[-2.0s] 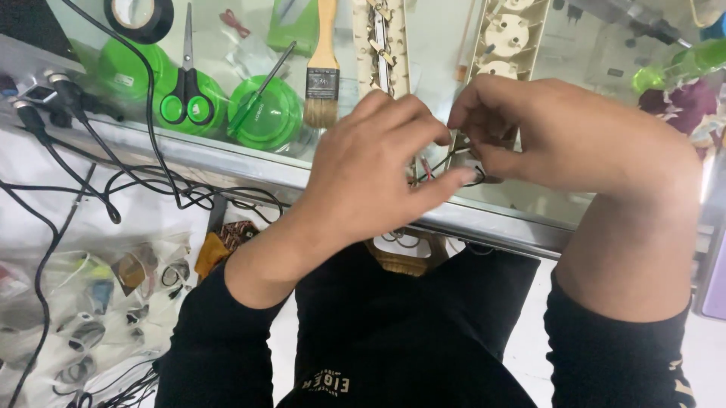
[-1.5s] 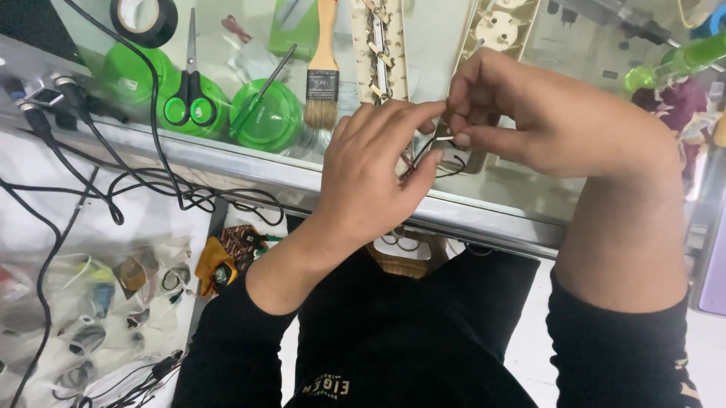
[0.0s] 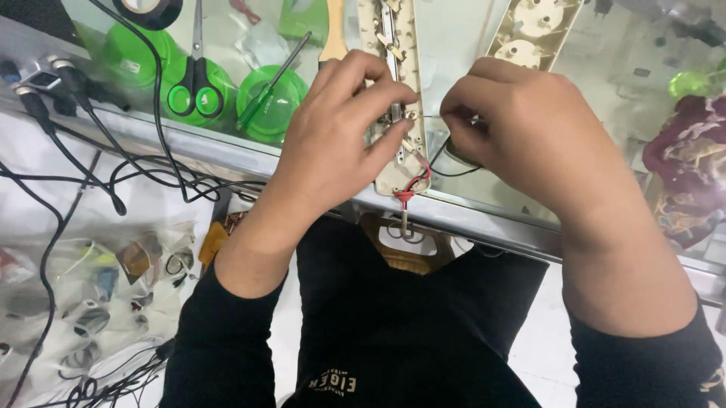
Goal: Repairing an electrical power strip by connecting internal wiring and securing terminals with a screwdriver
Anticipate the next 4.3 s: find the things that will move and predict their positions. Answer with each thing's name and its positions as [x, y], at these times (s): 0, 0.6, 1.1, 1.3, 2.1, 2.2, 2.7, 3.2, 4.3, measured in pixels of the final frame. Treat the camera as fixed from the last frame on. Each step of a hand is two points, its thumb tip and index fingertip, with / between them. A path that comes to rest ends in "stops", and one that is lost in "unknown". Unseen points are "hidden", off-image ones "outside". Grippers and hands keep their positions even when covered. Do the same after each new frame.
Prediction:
green-handled screwdriver: [272, 83] [272, 83] [272, 83] [272, 83] [272, 83] [272, 83] [272, 83] [201, 65] [440, 47]
open power strip base with metal contacts: [394, 77] [394, 73] [410, 66] [408, 66] [396, 81] [397, 79] [386, 25] stops
left hand: [406, 115]/[409, 96] [409, 129]/[406, 105] [412, 120]/[412, 109] [415, 120]/[411, 110] [395, 136]/[405, 129] [397, 143]/[406, 133] [203, 41]/[206, 31] [210, 81]/[192, 71] [467, 58]/[429, 31]
right hand: [461, 118]/[452, 112] [454, 116]/[457, 117] [449, 114]/[450, 113] [444, 113]/[448, 115] [443, 111]/[447, 116] [444, 110]/[448, 116] [441, 110]/[444, 119] [437, 110]/[443, 116] [455, 112]/[455, 120]

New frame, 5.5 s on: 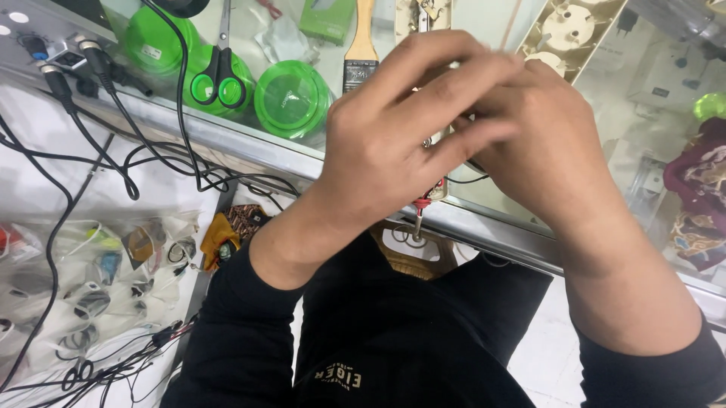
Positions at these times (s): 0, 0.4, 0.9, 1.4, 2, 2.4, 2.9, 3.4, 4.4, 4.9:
green-handled screwdriver: hidden hidden [496, 92] [485, 77] [470, 57] [479, 76] [457, 62] [464, 85] [433, 83] [423, 83]
short black wire: [465, 180] [454, 160] [465, 182] [453, 156] [451, 155] [454, 158] [453, 154] [452, 155] [449, 158] [448, 160]
left hand: [503, 95]/[511, 61] [474, 80]/[498, 31] [545, 117]/[528, 31] [481, 42]/[503, 38] [463, 47]/[483, 47] [474, 48]/[505, 62] [449, 29]/[475, 57] [482, 47]/[510, 82] [443, 157]/[469, 134] [398, 76]/[388, 61]
right hand: [474, 118]/[474, 119] [470, 123]/[479, 131] [484, 123]/[473, 125] [467, 124]/[466, 123] [465, 121]/[458, 109] [468, 124]/[465, 118] [463, 119]/[458, 114] [463, 126]/[460, 108] [483, 132]/[472, 132] [472, 128]/[473, 125]

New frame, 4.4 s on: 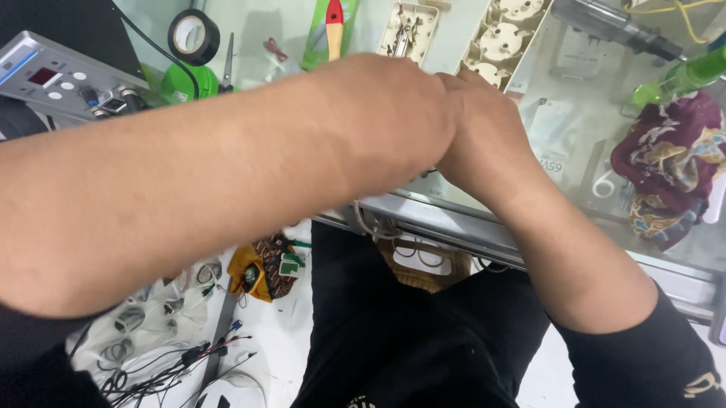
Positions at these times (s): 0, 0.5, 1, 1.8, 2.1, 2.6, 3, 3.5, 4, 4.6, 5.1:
green-handled screwdriver: [370, 85] [370, 88] [369, 86] [366, 83] [388, 121] [392, 125] [388, 139] [385, 137] [382, 139] [379, 137] [355, 94]
open power strip base with metal contacts: [404, 48] [404, 48] [404, 48] [404, 48] [383, 100] [383, 102] [383, 101] [385, 101] [387, 101] [387, 103] [386, 110]
short black wire: [407, 152] [406, 153] [404, 158] [407, 158] [409, 154] [408, 156] [412, 162] [417, 165] [413, 162] stops
left hand: [384, 143]/[413, 126] [347, 84]/[340, 74] [347, 70]/[351, 105] [372, 116]/[361, 94] [387, 129]/[396, 117] [392, 136]/[386, 125] [391, 138]/[394, 129] [389, 138]/[395, 126] [389, 140]/[394, 125] [390, 138]/[397, 126] [341, 111]/[348, 87]
right hand: [434, 127]/[425, 128] [422, 124]/[424, 122] [427, 124]/[425, 127] [421, 124]/[423, 122] [418, 131]/[418, 126] [415, 130]/[415, 131] [414, 136]/[424, 138] [421, 139]/[432, 145] [417, 132]/[431, 142] [411, 132]/[424, 142] [413, 127]/[423, 140]

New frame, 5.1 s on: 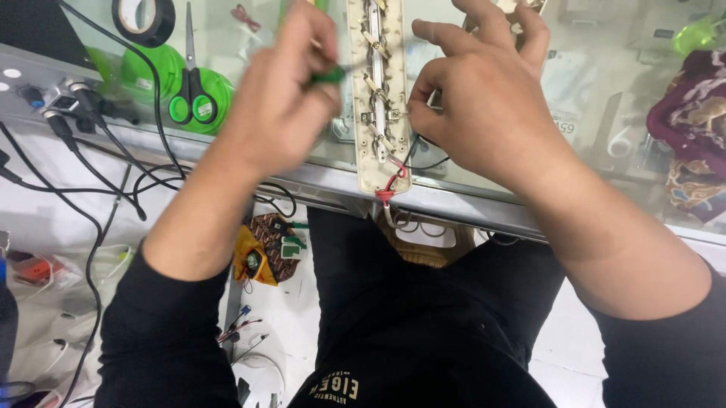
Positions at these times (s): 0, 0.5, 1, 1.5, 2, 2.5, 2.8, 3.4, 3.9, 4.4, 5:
green-handled screwdriver: [344, 71] [304, 84] [353, 62] [353, 62] hidden hidden hidden [371, 35] [353, 37] hidden hidden
left hand: [329, 94]/[334, 64] [356, 65]/[322, 87] [415, 48]/[355, 73] [414, 48]/[356, 72] [449, 75]/[399, 40] [417, 75]/[430, 5] [384, 61]/[375, 46] [358, 21]/[400, 16] [338, 24]/[366, 30] [358, 45]/[383, 44] [425, 64]/[374, 79]
right hand: [415, 104]/[427, 119] [413, 105]/[430, 120] [417, 109]/[430, 119] [417, 105]/[433, 120] [419, 108]/[414, 109] [402, 112]/[432, 112] [412, 104]/[432, 119] [415, 105]/[423, 113] [414, 106]/[430, 120] [411, 102]/[421, 107] [414, 108]/[430, 117]

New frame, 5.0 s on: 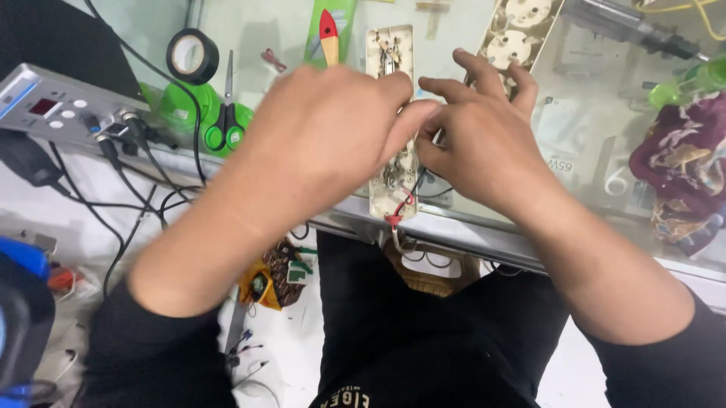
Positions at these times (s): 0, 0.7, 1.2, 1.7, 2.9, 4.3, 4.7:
short black wire: [420, 177] [429, 195] [418, 174] [420, 189] [432, 197] [416, 177] [416, 185]
left hand: [433, 110]/[390, 119] [381, 159]/[383, 166] [382, 124]/[362, 139] [392, 149]/[374, 160] [387, 166]/[378, 173] [376, 155]/[369, 165] [407, 160]/[390, 147]
right hand: [424, 145]/[438, 153] [426, 154]/[425, 148] [420, 148]/[425, 154] [427, 150]/[420, 142] [430, 153]/[423, 151] [420, 151]/[424, 157] [422, 156]/[417, 143]

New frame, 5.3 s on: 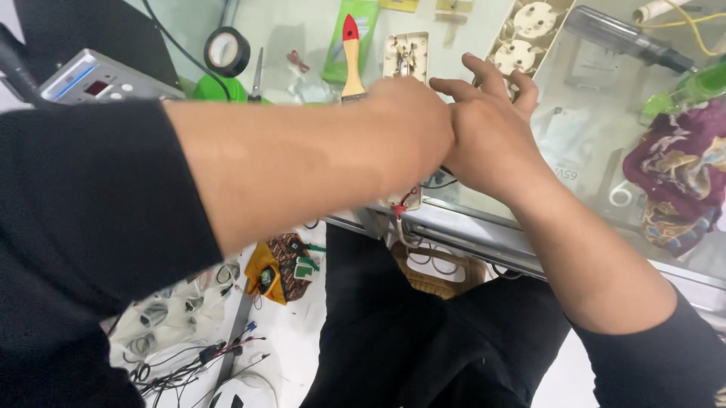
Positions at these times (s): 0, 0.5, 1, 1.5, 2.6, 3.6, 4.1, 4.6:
green-handled screwdriver: hidden hidden hidden [403, 150] [410, 74] [317, 67] stops
short black wire: [433, 186] [427, 168] [438, 188] [427, 173] [434, 176] stops
gray electric screwdriver: [624, 37] [624, 37] [624, 37] [624, 37] [624, 37] [645, 47] hidden hidden
left hand: [414, 159]/[422, 139] [426, 163]/[428, 138] [407, 157]/[410, 159] [419, 137]/[395, 134] [370, 69]/[338, 97] [615, 46]/outside unknown
right hand: [429, 149]/[429, 140] [430, 144]/[444, 147] [440, 149]/[435, 143] [432, 148]/[437, 154] [437, 155]/[440, 164] [434, 153]/[439, 151] [435, 151]/[444, 159] [431, 146]/[442, 156]

